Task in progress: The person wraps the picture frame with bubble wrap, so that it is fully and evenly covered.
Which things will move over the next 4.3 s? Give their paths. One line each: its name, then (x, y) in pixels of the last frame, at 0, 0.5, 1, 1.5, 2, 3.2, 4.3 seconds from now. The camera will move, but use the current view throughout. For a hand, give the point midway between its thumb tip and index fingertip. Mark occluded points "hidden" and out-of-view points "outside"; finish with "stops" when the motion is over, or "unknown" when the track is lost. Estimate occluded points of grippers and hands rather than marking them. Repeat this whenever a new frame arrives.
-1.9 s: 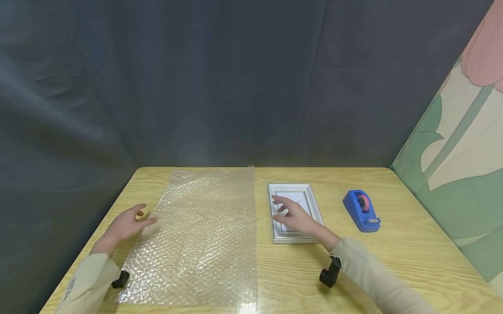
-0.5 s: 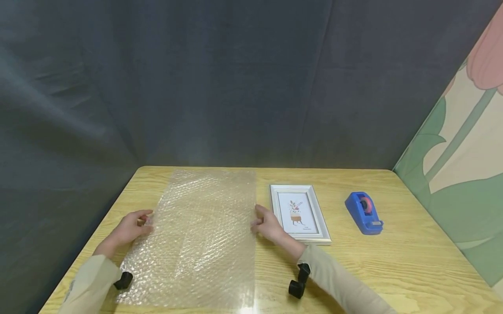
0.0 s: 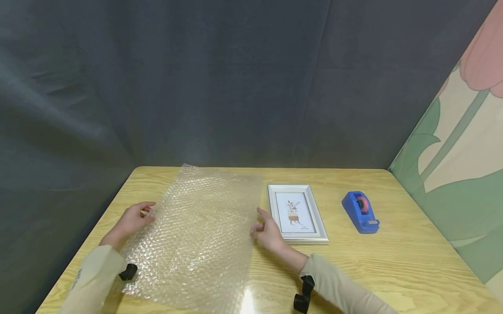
left hand: (160, 210) (143, 234) (148, 232) (141, 241) (140, 229) (183, 209) (281, 209)
right hand: (261, 221) (267, 200) (273, 205) (277, 196) (278, 200) (295, 194) (318, 202)

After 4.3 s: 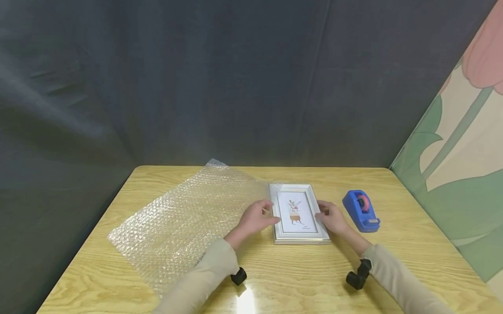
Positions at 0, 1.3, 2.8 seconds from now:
white picture frame: (296, 212) (309, 223) (307, 208)
left hand: (283, 212) (294, 227) (289, 206)
right hand: (323, 208) (336, 220) (337, 209)

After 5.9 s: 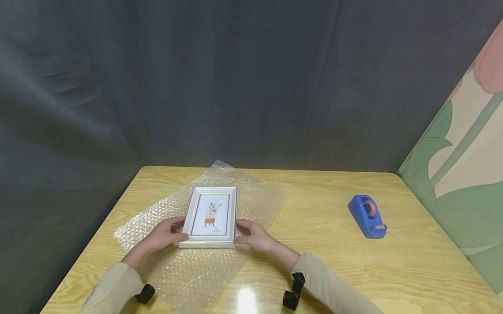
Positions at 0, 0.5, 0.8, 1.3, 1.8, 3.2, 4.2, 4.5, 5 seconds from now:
clear bubble wrap sheet: (204, 225) (204, 225) (204, 225) (204, 225) (204, 225) (222, 230) (226, 223) stops
white picture frame: (211, 215) (211, 216) (212, 214) (212, 214) (212, 214) (231, 221) stops
left hand: (193, 227) (192, 235) (194, 232) (194, 232) (192, 231) (211, 240) (204, 212) (209, 217) (214, 223)
right hand: (240, 229) (237, 234) (239, 231) (238, 232) (231, 270) (246, 279) (252, 226) stops

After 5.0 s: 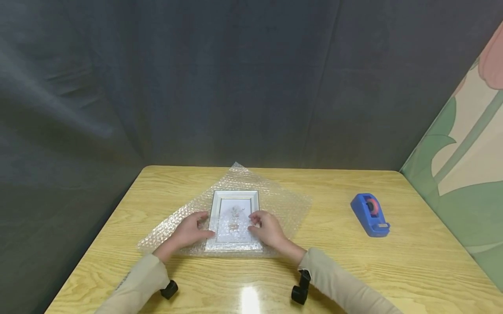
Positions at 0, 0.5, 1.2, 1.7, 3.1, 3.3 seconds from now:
clear bubble wrap sheet: (229, 222) (230, 222) (236, 225) (241, 228) stops
white picture frame: (234, 220) (235, 220) (241, 224) (246, 227) stops
left hand: (218, 222) (219, 223) (226, 229) unknown
right hand: (255, 223) (259, 222) (266, 230) (270, 230) (271, 180) (267, 179)

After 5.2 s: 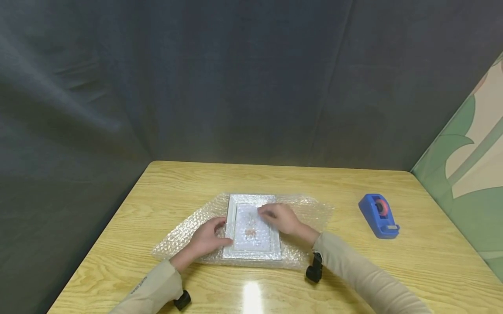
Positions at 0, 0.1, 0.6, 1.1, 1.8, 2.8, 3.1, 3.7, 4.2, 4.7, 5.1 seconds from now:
left hand: (235, 230) (235, 230) (235, 231) (236, 230) (238, 222) (257, 221) unknown
right hand: (265, 214) (264, 216) (264, 224) (268, 224) (268, 223) (269, 221) (285, 211) (338, 203) (339, 205) (331, 208) (324, 209)

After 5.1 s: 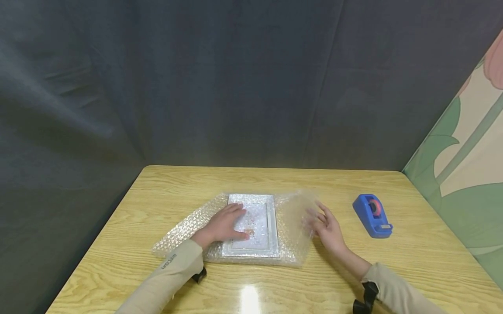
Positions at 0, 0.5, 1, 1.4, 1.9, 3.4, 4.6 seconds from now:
right hand: (319, 210) (296, 202) (271, 207) (267, 208) (259, 215) (276, 222) (258, 223)

